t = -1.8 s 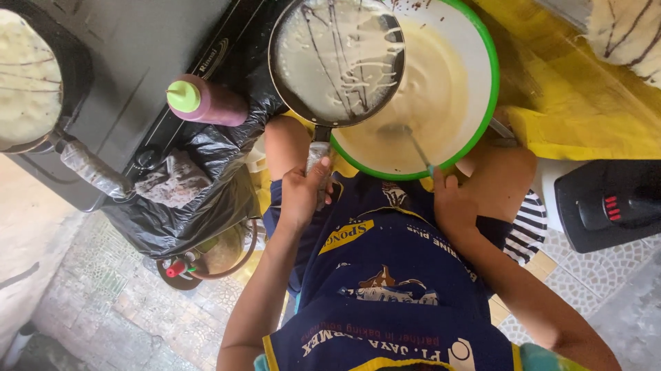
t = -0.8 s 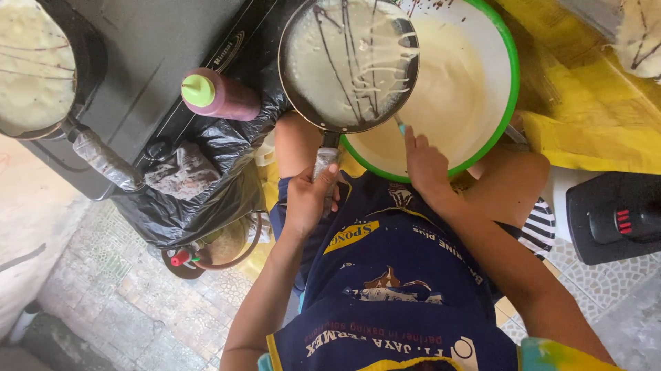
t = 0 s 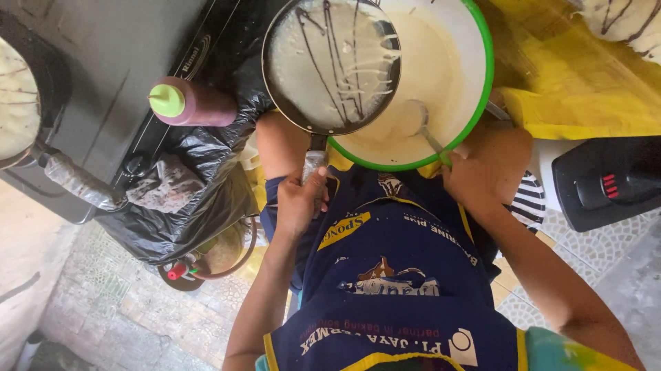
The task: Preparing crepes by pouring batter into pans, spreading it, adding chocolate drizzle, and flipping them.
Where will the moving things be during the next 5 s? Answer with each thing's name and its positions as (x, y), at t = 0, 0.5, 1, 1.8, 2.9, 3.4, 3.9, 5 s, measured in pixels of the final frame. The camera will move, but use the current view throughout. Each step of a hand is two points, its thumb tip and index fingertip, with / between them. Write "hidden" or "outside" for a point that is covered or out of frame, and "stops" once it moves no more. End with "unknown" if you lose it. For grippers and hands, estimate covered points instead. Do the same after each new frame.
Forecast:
small black frying pan with wrapped handle: (332, 65) (322, 67) (297, 37) outside outside stops
small black frying pan with wrapped handle: hidden outside outside outside outside outside outside (238, 101)
metal ladle with green handle: (431, 139) (434, 145) (443, 160) stops
chocolate squeeze bottle with green cap: (193, 103) (193, 103) (193, 103) (193, 103) (193, 103) (193, 103) (193, 103) (330, 138)
left hand: (324, 167)/(323, 184) (316, 169)/(317, 194) (303, 130)/(303, 161) outside (322, 135)/(340, 150) (394, 170)/(366, 186) (419, 129)/(407, 134) (270, 216)/(268, 224)
right hand: (442, 167)/(449, 157) (447, 148)/(456, 134) outside (530, 44)/(501, 60) outside outside outside (296, 183)/(312, 111)

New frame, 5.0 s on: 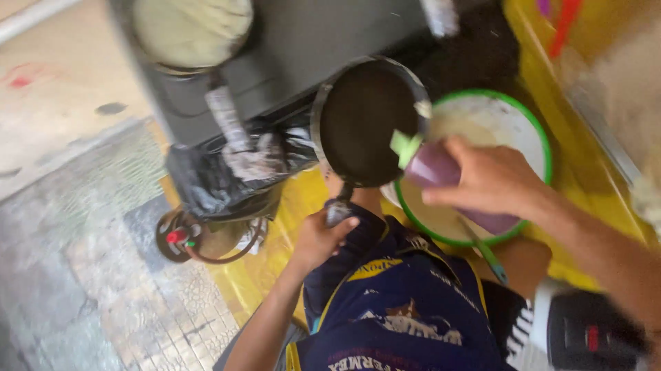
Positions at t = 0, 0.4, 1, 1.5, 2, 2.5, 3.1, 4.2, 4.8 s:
small black frying pan with wrapped handle: (371, 122) (460, 160) (356, 52) outside (442, 32) (580, 174) (603, 335) (455, 149) (460, 146)
metal ladle with green handle: (482, 248) (482, 248) (482, 248) (482, 248) (482, 248) (482, 248) (482, 248) (482, 248) (493, 215)
chocolate squeeze bottle with green cap: (454, 183) (528, 229) (481, 98) (356, 92) stops
red silicone spatula: (565, 26) (565, 26) (565, 26) (565, 26) outside (615, 260) outside (607, 26) hidden
left hand: (354, 221)/(342, 228) (417, 230)/(395, 242) (357, 182)/(347, 184) (332, 152)/(318, 157) (425, 153)/(410, 133) (497, 229)/(478, 234) (535, 330)/(512, 325) (417, 220)/(403, 233) (412, 206)/(390, 216)
right hand: (414, 204)/(444, 157) (499, 224)/(521, 206) (454, 122)/(478, 83) (421, 91)/(419, 76) (565, 31)/(569, 20) (617, 277)/(623, 268) outside (580, 69)/(607, 38) (527, 248)/(524, 253)

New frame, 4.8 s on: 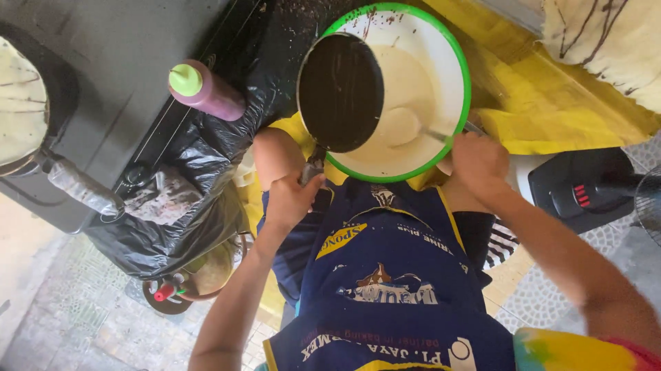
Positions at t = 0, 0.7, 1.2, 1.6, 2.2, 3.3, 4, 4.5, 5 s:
small black frying pan with wrapped handle: (340, 93) (374, 84) (363, 77) (400, 58) (421, 99) (400, 89) (376, 100) outside (7, 110)
small black frying pan with wrapped handle: (14, 105) (14, 105) (14, 105) (14, 105) (14, 105) (14, 105) (14, 105) outside outside
metal ladle with green handle: (429, 133) (435, 115) (445, 78) (437, 113) (463, 86) (422, 157) (442, 177) stops
left hand: (325, 175)/(310, 195) (342, 145)/(328, 175) (339, 161)/(341, 175) (379, 145)/(376, 165) (376, 171)/(363, 186) (312, 164)/(311, 169) (361, 166)/(355, 174) (254, 150)/(259, 151) (72, 168)/(106, 180)
right hand: (466, 152)/(467, 158) (497, 163)/(496, 133) (520, 138)/(512, 107) (501, 172)/(499, 138) (510, 150)/(518, 121) (454, 173)/(456, 177) (349, 197)/(341, 188) outside/(15, 196) (219, 125)/(181, 124)

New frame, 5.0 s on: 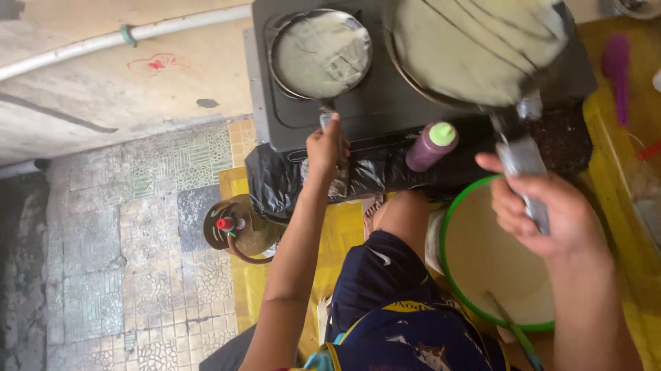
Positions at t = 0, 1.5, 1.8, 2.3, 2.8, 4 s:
small black frying pan with wrapped handle: (320, 55) hidden (297, 46) stops
small black frying pan with wrapped handle: (477, 41) outside outside (452, 90) (363, 108) (524, 210)
chocolate squeeze bottle with green cap: (431, 146) (431, 146) (431, 146) (434, 142) (437, 138) (623, 308)
left hand: (336, 114)/(340, 135) (397, 234)/(392, 270) (484, 301)/(449, 299) (494, 263)/(485, 226) (376, 225)/(362, 222) (454, 267)/(429, 267)
right hand: (516, 183)/(483, 161) outside outside (518, 232)/(485, 236) (409, 147)/(441, 128) (592, 288)/(631, 281)

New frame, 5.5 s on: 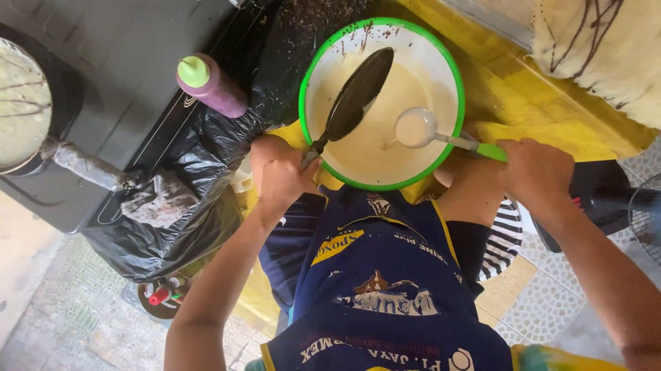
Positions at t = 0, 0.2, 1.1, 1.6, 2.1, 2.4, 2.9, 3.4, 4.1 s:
small black frying pan with wrapped handle: (358, 94) (364, 99) (350, 61) (389, 109) (414, 95) (417, 94) (388, 89) (383, 94) (349, 113)
metal ladle with green handle: (454, 140) (440, 134) (425, 86) (435, 99) (488, 84) (485, 79) (419, 165) (416, 174) (427, 180)
left hand: (317, 161)/(298, 171) (328, 152)/(317, 181) (344, 162)/(345, 176) (353, 146)/(344, 172) (362, 176)/(351, 191) (364, 174)/(356, 187) (324, 160)/(308, 169) (325, 170)/(310, 174) (340, 177)/(336, 195)
right hand: (511, 167)/(495, 143) (502, 174)/(492, 142) (505, 130)/(486, 113) (493, 154)/(487, 120) (537, 161)/(542, 121) (521, 141)/(538, 113) (452, 175)/(445, 162) (426, 194)/(424, 174) outside

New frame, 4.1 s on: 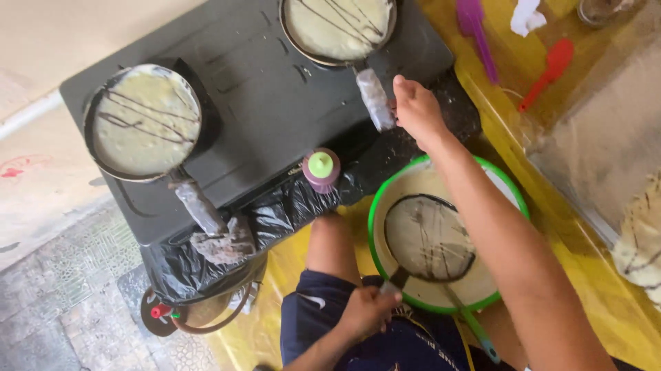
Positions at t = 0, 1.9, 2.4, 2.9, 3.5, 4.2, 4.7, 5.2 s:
small black frying pan with wrapped handle: (430, 238) (443, 232) (414, 267) (458, 204) (460, 221) (466, 198) (492, 201) (474, 175)
left hand: (400, 293)/(389, 309) (407, 324)/(395, 318) (397, 364)/(409, 319) (186, 295)/(147, 322) (169, 311)/(157, 317) (165, 308)/(152, 315) (156, 310)/(140, 320) (355, 329)/(364, 305)

